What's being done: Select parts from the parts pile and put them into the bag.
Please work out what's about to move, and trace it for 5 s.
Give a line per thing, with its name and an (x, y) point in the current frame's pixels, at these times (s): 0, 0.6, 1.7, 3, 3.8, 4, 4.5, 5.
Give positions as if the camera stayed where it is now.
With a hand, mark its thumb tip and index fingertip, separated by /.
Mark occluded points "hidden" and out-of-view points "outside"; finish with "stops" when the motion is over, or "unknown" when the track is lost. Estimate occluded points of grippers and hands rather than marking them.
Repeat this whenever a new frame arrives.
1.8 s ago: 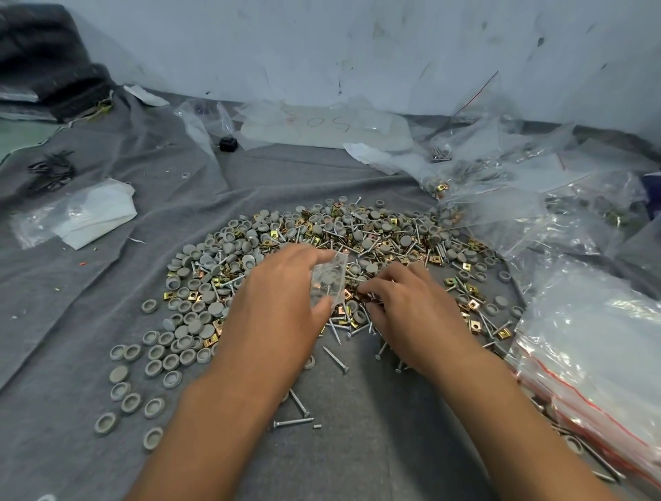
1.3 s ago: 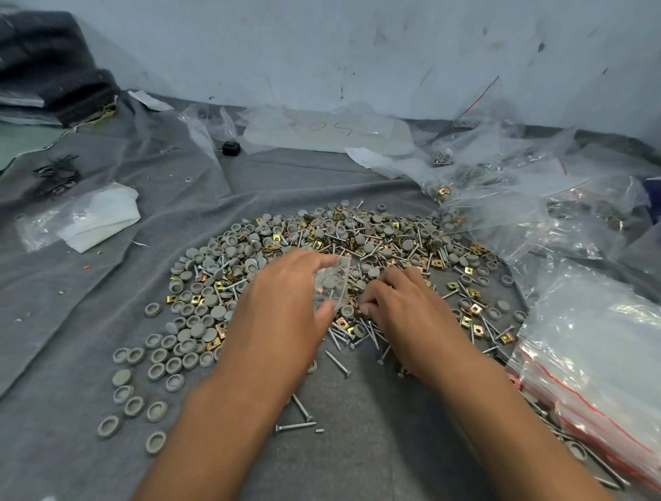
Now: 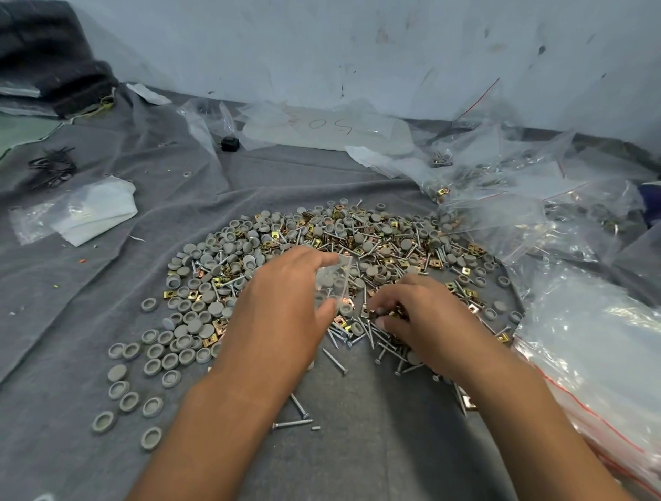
clear zip bag: (332, 282) (331, 286) (326, 278) (336, 282) (260, 221) (241, 224) (213, 222) (265, 255)
left hand: (338, 297)/(340, 246) (340, 297)/(341, 249) (332, 293)/(331, 243) (341, 297)/(349, 251) (240, 215)/(223, 178) (226, 206)/(221, 190) (188, 210)/(204, 207) (282, 266)/(283, 227)
right hand: (372, 314)/(363, 302) (343, 268)/(342, 258) (343, 312)/(338, 310) (361, 274)/(363, 250) (369, 306)/(369, 289) (343, 322)/(340, 298) (361, 308)/(362, 310) (368, 317)/(360, 322)

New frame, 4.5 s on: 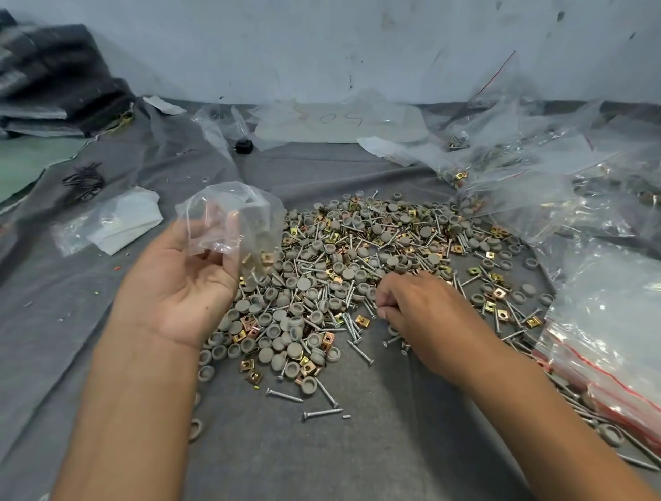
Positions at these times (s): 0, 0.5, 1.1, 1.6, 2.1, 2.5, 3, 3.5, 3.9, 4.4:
clear zip bag: (234, 222) (286, 251) (329, 274) (336, 274) (339, 273) (332, 268) (328, 266) stops
left hand: (210, 213)/(225, 209) (303, 261)/(302, 222) (341, 283)/(340, 241) (350, 285)/(349, 242) (352, 284)/(350, 242) (344, 277)/(341, 231) stops
right hand: (383, 299)/(385, 300) (391, 307)/(384, 312) (363, 287)/(361, 281) (355, 269)/(356, 263) (352, 257)/(355, 248) (362, 290)/(354, 278) (357, 285)/(358, 281) (339, 261)/(340, 251) (369, 242)/(362, 231) (365, 243)/(365, 234)

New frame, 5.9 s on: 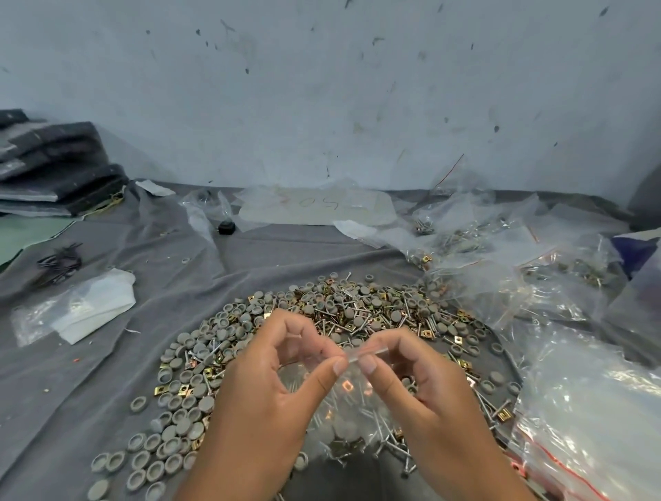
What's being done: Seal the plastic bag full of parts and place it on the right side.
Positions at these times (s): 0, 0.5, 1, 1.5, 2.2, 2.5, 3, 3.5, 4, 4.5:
clear zip bag: (346, 405) (339, 411) (374, 378) (361, 400) (363, 405) (403, 251) hidden hidden hidden hidden
left hand: (352, 366)/(328, 353) (334, 370)/(303, 339) (322, 355)/(292, 335) (353, 362)/(318, 332) (361, 381)/(331, 341) (312, 327)/(284, 296) (269, 313)/(279, 294) (319, 331)/(321, 313) (321, 336)/(323, 316) (325, 338)/(326, 317)
right hand: (363, 359)/(353, 357) (347, 373)/(354, 361) (393, 350)/(398, 320) (355, 363)/(381, 327) (367, 383)/(376, 351) (419, 187)/(436, 179) (538, 310)/(541, 303) (598, 474)/(600, 469) (556, 488)/(577, 466) (603, 475)/(639, 479)

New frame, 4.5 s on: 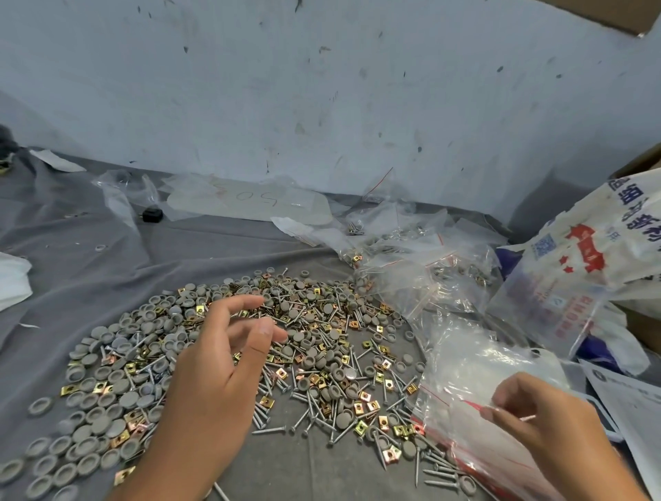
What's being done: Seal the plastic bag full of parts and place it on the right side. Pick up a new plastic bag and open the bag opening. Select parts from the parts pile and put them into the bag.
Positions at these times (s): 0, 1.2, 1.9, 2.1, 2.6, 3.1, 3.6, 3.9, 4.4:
clear zip bag with red strip: (485, 403) (274, 316) (242, 313) (242, 313) (246, 316) (253, 319) (263, 338) (268, 341) (274, 347)
left hand: (270, 321)/(269, 304) (297, 354)/(278, 314) (215, 325)/(238, 303) (214, 327)/(238, 305) (229, 329)/(241, 307) (231, 341)/(240, 301) (271, 376)/(273, 313) (289, 378)/(283, 313) (296, 381)/(287, 319)
right hand: (476, 425)/(497, 424) (288, 335)/(306, 325) (259, 406)/(273, 398) (249, 405)/(258, 394) (262, 413)/(276, 393) (280, 413)/(275, 401) (294, 358)/(292, 360) (295, 361)/(292, 348) (288, 356)/(291, 351)

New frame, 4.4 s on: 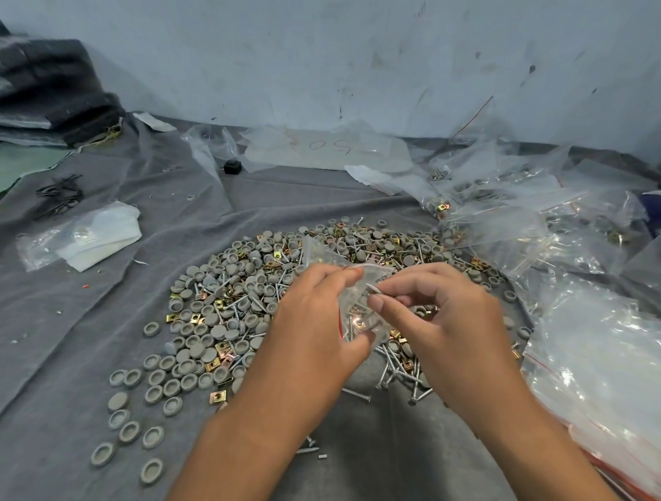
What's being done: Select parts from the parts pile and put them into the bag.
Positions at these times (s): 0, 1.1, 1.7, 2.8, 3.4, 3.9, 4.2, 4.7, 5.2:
clear zip bag with red strip: (353, 292) (355, 290) (346, 272) (336, 291) (347, 295) (302, 251) (256, 221) (295, 289) (296, 290)
bunch of silver screws: (376, 290) (364, 316) hidden hidden hidden hidden hidden hidden hidden
left hand: (377, 331)/(367, 263) (372, 328)/(364, 261) (323, 305)/(342, 240) (336, 317)/(332, 256) (368, 325)/(357, 260) (327, 279)/(300, 215) (271, 242)/(227, 179) (302, 315)/(294, 249) (306, 319)/(297, 248)
right hand: (369, 303)/(373, 297) (365, 316)/(381, 305) (365, 329)/(374, 320) (369, 361)/(371, 363) (360, 305)/(369, 294) (373, 294)/(379, 287) (327, 344)/(305, 315) (325, 319)/(315, 314) (331, 303)/(331, 301)

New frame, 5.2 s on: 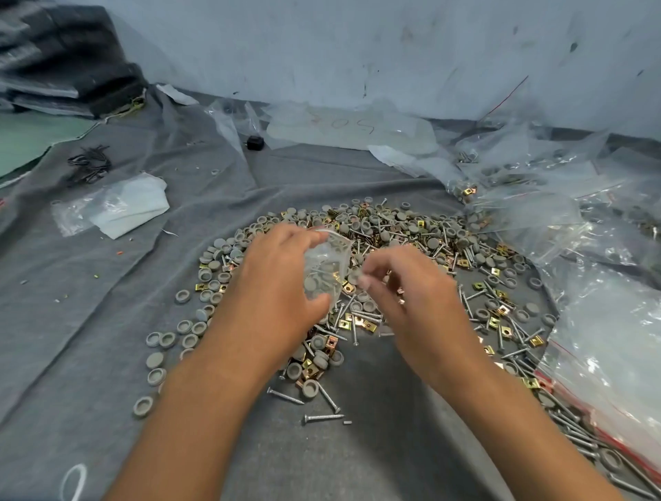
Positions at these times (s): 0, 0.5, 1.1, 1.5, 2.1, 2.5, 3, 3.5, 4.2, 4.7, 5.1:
clear zip bag with red strip: (326, 264) (329, 266) (293, 231) (298, 235) (299, 238) (312, 247) (321, 250) (332, 273) (319, 256) (330, 275) (319, 250)
grey plastic cap: hidden hidden hidden hidden (362, 311) (382, 300) (376, 334) hidden hidden hidden hidden
left hand: (335, 293)/(329, 223) (348, 291)/(336, 222) (310, 253)/(282, 193) (317, 259)/(290, 196) (314, 261)/(292, 202) (326, 270)/(307, 208) (334, 275)/(316, 213) (349, 299)/(342, 234) (329, 281)/(316, 219) (347, 299)/(343, 234) (335, 278)/(318, 212)
right hand: (361, 278)/(361, 276) (350, 266)/(355, 257) (320, 316)/(318, 301) (337, 291)/(330, 285) (362, 313)/(354, 311) (371, 310)/(371, 302) (369, 335)/(373, 332) (340, 273)/(342, 255) (332, 331)/(336, 323) (339, 284)/(344, 256) (326, 337)/(326, 322)

